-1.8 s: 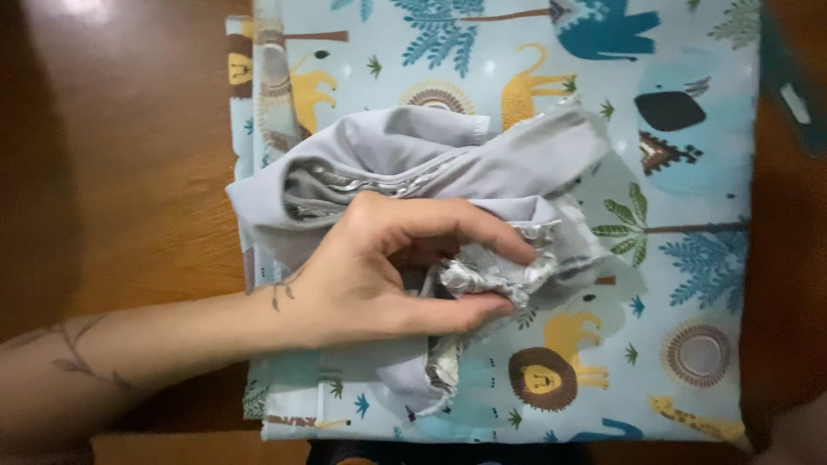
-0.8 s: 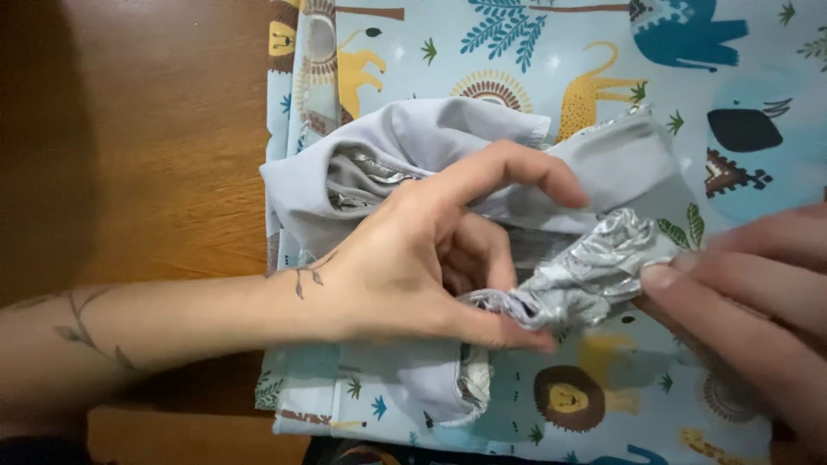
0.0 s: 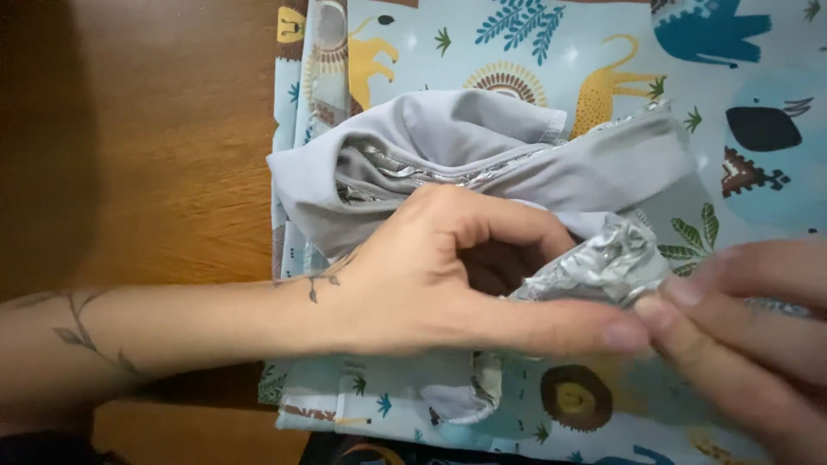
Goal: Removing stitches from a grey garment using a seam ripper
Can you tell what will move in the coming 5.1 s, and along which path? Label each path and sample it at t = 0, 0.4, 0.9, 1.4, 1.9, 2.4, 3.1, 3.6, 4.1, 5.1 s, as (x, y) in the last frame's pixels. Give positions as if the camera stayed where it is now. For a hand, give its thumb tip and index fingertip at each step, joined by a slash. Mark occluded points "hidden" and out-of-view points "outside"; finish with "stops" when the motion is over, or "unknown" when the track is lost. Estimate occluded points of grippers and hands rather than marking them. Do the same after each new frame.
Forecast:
seam ripper: hidden (689, 354) (657, 344) (635, 337) (640, 343) (616, 364) (643, 348) (620, 354) (645, 355) (631, 346)
left hand: (605, 344)/(589, 321) (572, 347)/(583, 213) (562, 331)/(599, 282) (558, 328)/(590, 275) (560, 321)/(590, 272) (559, 323)/(589, 277) (563, 324)/(590, 278) (560, 322)/(588, 282) (564, 321)/(592, 279) (567, 316)/(595, 277)
right hand: (681, 356)/(649, 303) (632, 318)/(617, 277) (705, 303)/(648, 269) outside/(693, 407) (691, 417)/(650, 346) (678, 415)/(616, 354) (685, 400)/(633, 364) (668, 405)/(608, 373) (690, 401)/(636, 365) (661, 396)/(599, 356)

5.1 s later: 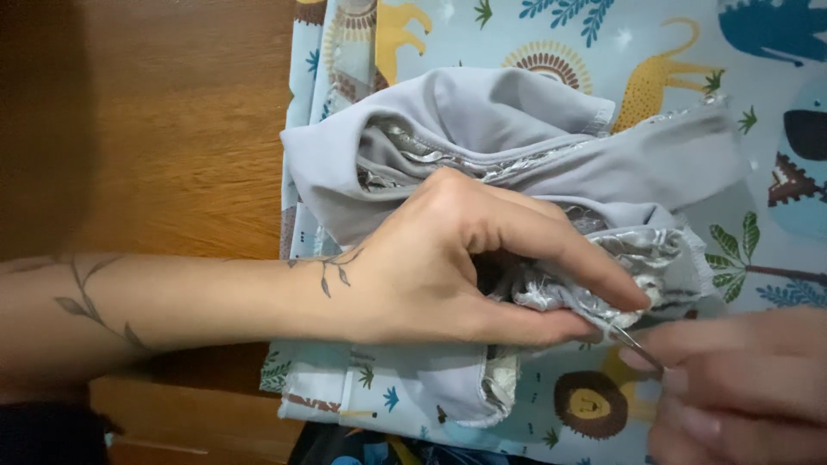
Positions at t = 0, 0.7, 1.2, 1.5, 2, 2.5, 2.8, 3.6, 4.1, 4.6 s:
grey garment with silver lining: (523, 182) (526, 183) (524, 183) (523, 184) (524, 182) (526, 184) (527, 183) (524, 181) (531, 146) (576, 169)
seam ripper: (646, 357) (621, 382) (611, 394) (672, 376) (707, 324) (770, 231) (743, 240) (778, 215) hidden hidden
left hand: (599, 333)/(637, 294) (594, 327)/(635, 298) (590, 324)/(632, 299) (594, 330)/(633, 293) (596, 329)/(634, 285) (591, 323)/(631, 272) (591, 314)/(637, 265) (591, 317)/(637, 264) (602, 391)/(668, 224) (628, 270)/(637, 293)
right hand: (675, 412)/(610, 364) (665, 449)/(619, 366) (647, 394)/(761, 427) (695, 458)/(717, 460) (732, 337)/(693, 309) (619, 352)/(623, 279) (618, 332)/(621, 294) (655, 310)/(682, 335) (662, 329)/(642, 289) (672, 345)/(652, 288)

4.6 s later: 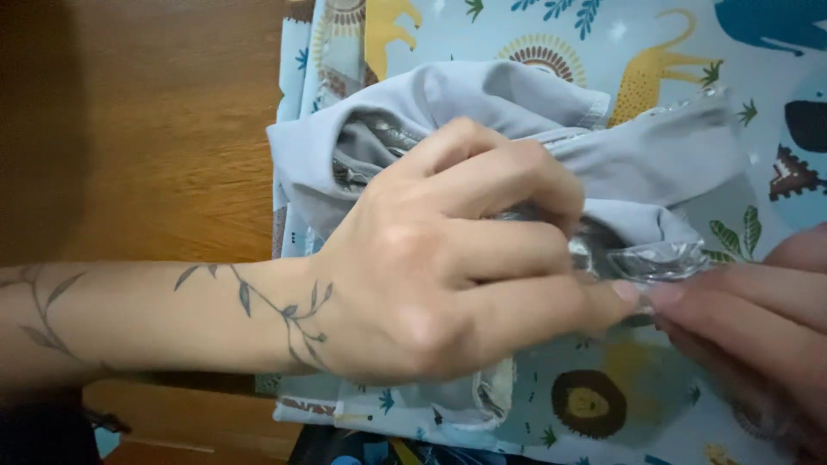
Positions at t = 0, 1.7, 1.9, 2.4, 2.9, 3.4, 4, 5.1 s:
grey garment with silver lining: (569, 161) (566, 182) (554, 174) (553, 212) (492, 222) (487, 230) (498, 228) (467, 221)
seam ripper: hidden hidden hidden hidden (736, 204) (658, 271) (652, 215) (629, 386)
left hand: (619, 263)/(628, 286) (614, 382)/(509, 310) (631, 377)/(562, 297) (526, 316)/(537, 256) (486, 313)/(522, 271) (483, 381)/(467, 337) (479, 412)/(529, 357) (484, 398)/(492, 364)
right hand: (671, 339)/(650, 282) (761, 388)/(709, 316) (714, 438)/(696, 317) (703, 366)/(688, 276) (623, 277)/(623, 281) (585, 343)/(575, 324) (582, 341)/(581, 315) outside/(639, 435)

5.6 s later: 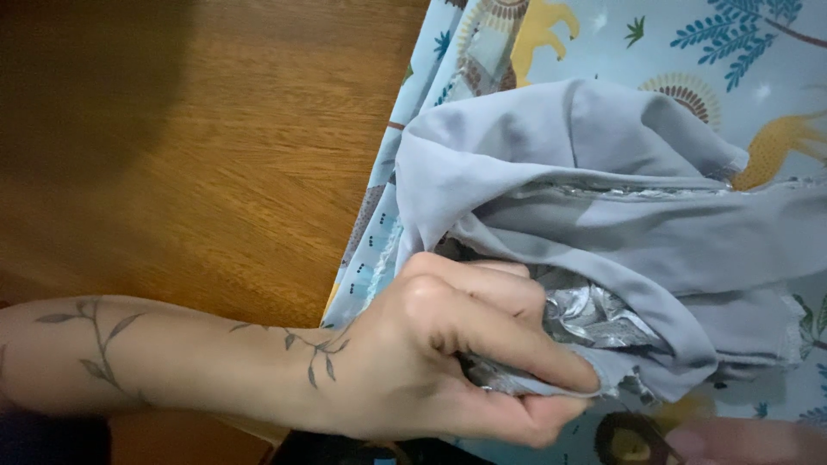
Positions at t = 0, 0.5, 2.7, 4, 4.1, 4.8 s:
seam ripper: (644, 423) (633, 415) (688, 402) (688, 328) (681, 326) (688, 322)
left hand: (584, 405)/(589, 390) (581, 386)/(587, 378) (594, 408)/(616, 385) (614, 418)/(622, 385) (613, 412)/(621, 383) (607, 415)/(616, 388)

